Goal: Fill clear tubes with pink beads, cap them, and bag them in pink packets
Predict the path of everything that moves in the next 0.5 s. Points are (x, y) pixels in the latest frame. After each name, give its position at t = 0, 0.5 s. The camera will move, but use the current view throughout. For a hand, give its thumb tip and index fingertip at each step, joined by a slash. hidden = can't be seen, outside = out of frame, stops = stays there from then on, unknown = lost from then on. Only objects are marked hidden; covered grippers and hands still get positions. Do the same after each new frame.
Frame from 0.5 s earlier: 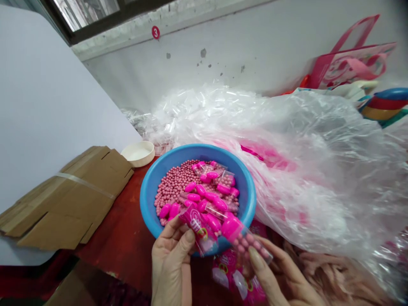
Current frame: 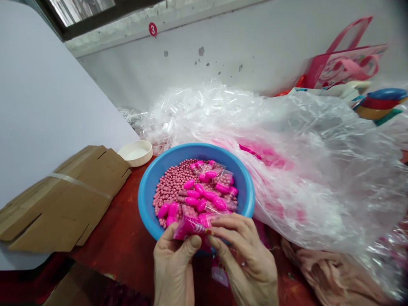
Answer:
left hand: (202, 231)/(192, 222) (187, 223)/(181, 225)
right hand: (215, 241)/(212, 230) (221, 224)/(223, 208)

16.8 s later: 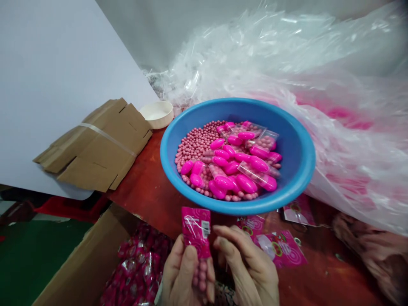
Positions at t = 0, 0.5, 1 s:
pink printed packet: (197, 235) (195, 232) (188, 234)
left hand: (196, 242)/(199, 241) (191, 236)/(188, 235) (186, 244)/(182, 241)
right hand: (221, 242)/(215, 240) (214, 260)/(204, 242) (213, 248)/(202, 256)

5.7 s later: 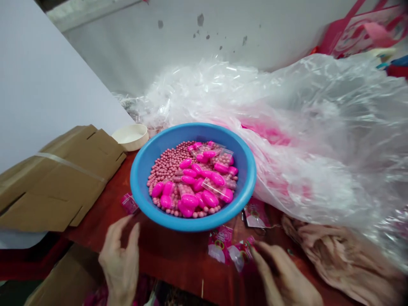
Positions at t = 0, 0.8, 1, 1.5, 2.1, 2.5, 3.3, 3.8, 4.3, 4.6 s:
pink printed packet: (242, 253) (242, 253) (242, 253) (242, 253) (249, 254) (244, 255) (236, 269) (227, 260) (192, 251) (167, 210)
beige cloth rag: (338, 257) (335, 248) (337, 246) (352, 261) (361, 275) stops
left hand: (139, 222)/(134, 216) (301, 257)/(304, 235) (320, 266)/(327, 240) (229, 238)/(235, 230) (242, 254)/(250, 268) (252, 265)/(246, 274) (250, 265)/(233, 267) (247, 274)/(226, 258) (191, 259)/(176, 264) (148, 206)/(145, 205)

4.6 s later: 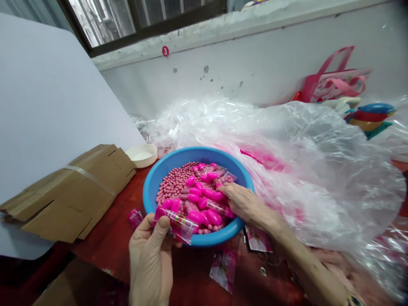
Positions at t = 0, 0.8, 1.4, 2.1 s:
pink printed packet: (177, 224) (183, 215) (194, 216) (209, 216)
pink-capped tube of beads: hidden (210, 235) (214, 234) (223, 249)
left hand: (169, 215)/(162, 216) (173, 207)/(168, 210) (192, 213)/(181, 206) (212, 222)/(211, 215)
right hand: (230, 199)/(218, 196) (215, 238)/(203, 213) (219, 249)/(221, 216) (230, 249)/(225, 220)

